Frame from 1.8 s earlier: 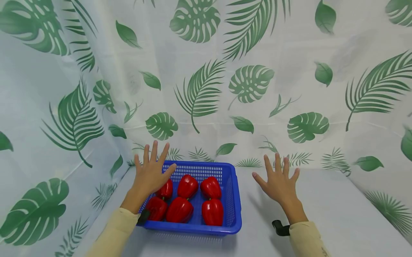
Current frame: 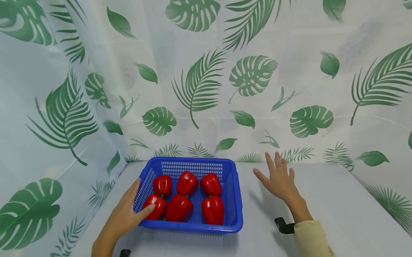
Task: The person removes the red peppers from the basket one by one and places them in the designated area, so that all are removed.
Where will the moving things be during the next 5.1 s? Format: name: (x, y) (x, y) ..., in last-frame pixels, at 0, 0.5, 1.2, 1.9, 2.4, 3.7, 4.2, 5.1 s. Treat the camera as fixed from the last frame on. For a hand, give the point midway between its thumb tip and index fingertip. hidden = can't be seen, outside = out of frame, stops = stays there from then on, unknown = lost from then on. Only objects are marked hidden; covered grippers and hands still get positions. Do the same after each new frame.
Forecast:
right hand: (267, 163) (266, 156) (256, 149) (238, 147) (224, 149) (211, 164) (210, 171) (208, 182)

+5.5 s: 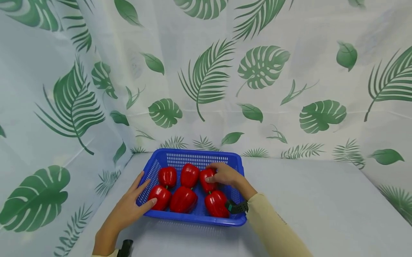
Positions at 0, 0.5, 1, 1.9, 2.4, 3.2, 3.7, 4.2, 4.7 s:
red bell pepper: (209, 179) (208, 179) (207, 177) (209, 171) (213, 165) (225, 161) (235, 161) (243, 163) (250, 164)
right hand: (213, 174) (212, 171) (212, 169) (215, 163) (220, 159) (232, 153) (242, 154) (251, 155) (259, 157)

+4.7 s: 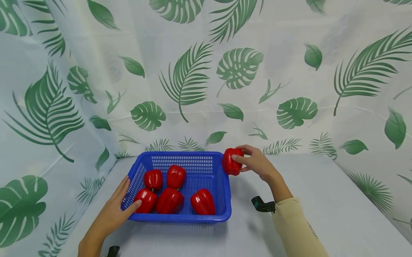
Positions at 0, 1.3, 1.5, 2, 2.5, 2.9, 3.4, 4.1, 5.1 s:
red bell pepper: (232, 161) (241, 172) (241, 175) (240, 178) (239, 179) stops
right hand: (240, 154) (247, 165) (247, 168) (247, 172) (245, 172) (245, 173) (245, 172) (254, 158) (243, 151)

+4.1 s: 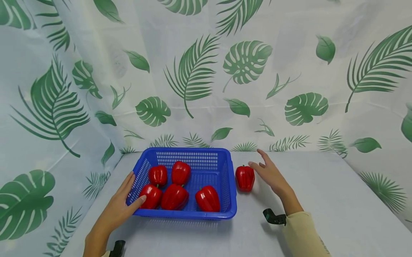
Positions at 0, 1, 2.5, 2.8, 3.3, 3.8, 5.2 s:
right hand: (260, 155) (249, 148) (227, 142) (221, 142) (214, 145) (206, 152) (203, 193)

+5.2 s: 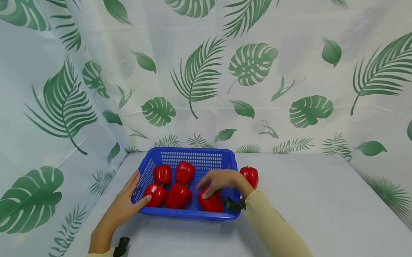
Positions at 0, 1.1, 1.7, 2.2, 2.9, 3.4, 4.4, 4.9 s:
red bell pepper: (210, 201) (203, 192) (204, 181) (209, 176) (222, 174) (229, 175) (244, 182) (251, 184)
right hand: (206, 193) (203, 183) (207, 170) (213, 166) (228, 163) (234, 164) (250, 170) (257, 172)

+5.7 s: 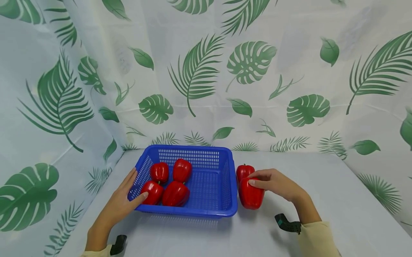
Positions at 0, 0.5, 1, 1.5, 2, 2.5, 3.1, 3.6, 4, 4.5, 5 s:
red bell pepper: (251, 193) (249, 200) (248, 204) stops
right hand: (255, 180) (251, 188) (249, 193) (249, 193) (250, 192) (257, 182) (246, 164) (237, 153) (228, 145) (219, 142) (207, 141)

